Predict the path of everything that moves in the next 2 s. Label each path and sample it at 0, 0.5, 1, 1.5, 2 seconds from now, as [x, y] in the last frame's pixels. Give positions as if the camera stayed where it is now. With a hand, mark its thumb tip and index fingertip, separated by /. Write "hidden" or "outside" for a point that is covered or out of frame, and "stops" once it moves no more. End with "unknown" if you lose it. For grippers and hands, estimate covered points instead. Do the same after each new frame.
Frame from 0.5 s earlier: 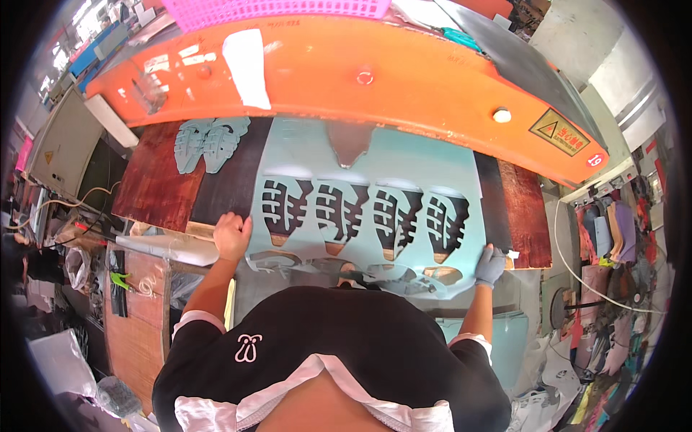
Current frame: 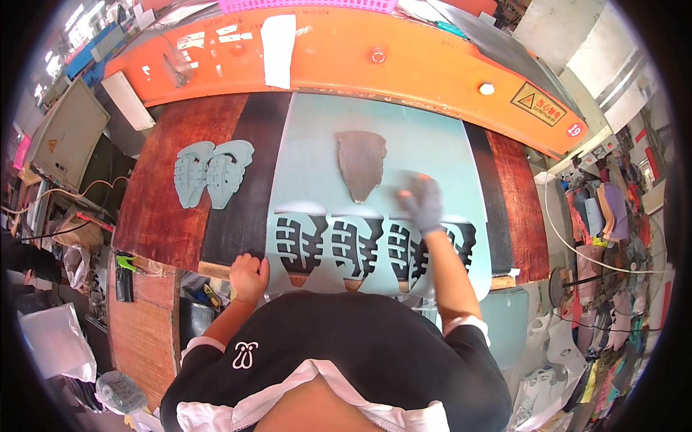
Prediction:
grey metal cutting die: [361, 162] [358, 183] [412, 186] stops
red-brown sliding press table with black cutting board: [346, 189] [360, 207] stops
left hand: [265, 261]/[257, 271] [326, 229]/[326, 211] stops
right hand: [406, 194]/[423, 177] [336, 197]/[363, 171] [394, 194]/[414, 172] [392, 202]/[413, 178] [457, 232]/[467, 225]

